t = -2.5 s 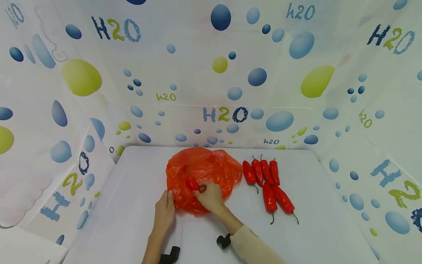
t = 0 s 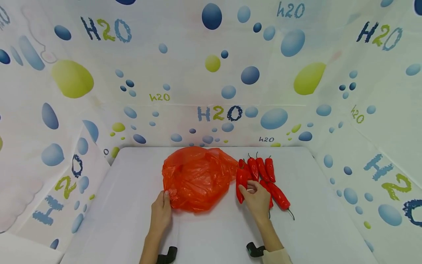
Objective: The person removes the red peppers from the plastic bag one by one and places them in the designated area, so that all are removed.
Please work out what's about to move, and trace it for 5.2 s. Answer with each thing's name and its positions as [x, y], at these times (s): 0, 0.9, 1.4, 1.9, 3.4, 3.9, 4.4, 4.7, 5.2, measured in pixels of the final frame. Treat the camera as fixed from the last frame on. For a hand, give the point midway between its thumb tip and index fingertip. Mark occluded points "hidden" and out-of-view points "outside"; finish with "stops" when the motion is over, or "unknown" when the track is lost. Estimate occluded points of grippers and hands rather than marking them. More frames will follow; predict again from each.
red pepper: [241, 184] [255, 196] [258, 199] stops
right hand: [238, 184] [252, 197] [254, 200] [257, 200] [222, 177] [203, 174] [190, 173] [186, 173] [180, 171]

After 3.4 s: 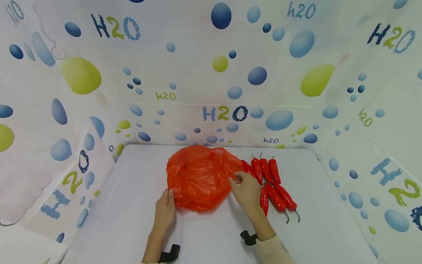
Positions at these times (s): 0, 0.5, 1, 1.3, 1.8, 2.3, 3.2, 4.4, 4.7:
red pepper: hidden hidden hidden hidden hidden [186, 168] [186, 167] [195, 165] [199, 166]
right hand: [227, 177] [208, 174] [194, 172] [190, 172] [184, 170] [181, 169] [183, 170] [188, 166] [191, 167]

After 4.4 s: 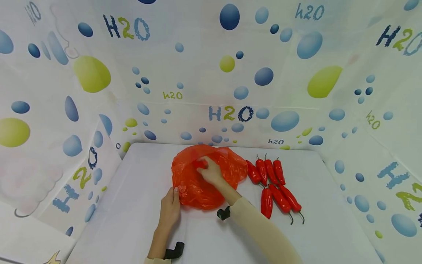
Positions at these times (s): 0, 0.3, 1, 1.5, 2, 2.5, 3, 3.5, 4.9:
red pepper: [200, 164] [204, 165] [210, 164] [217, 168] [225, 172] [234, 178] [243, 184] [252, 190] [260, 199]
right hand: [193, 165] [196, 165] [205, 169] [213, 173] [220, 177] [228, 183] [236, 190] [244, 195] [253, 200]

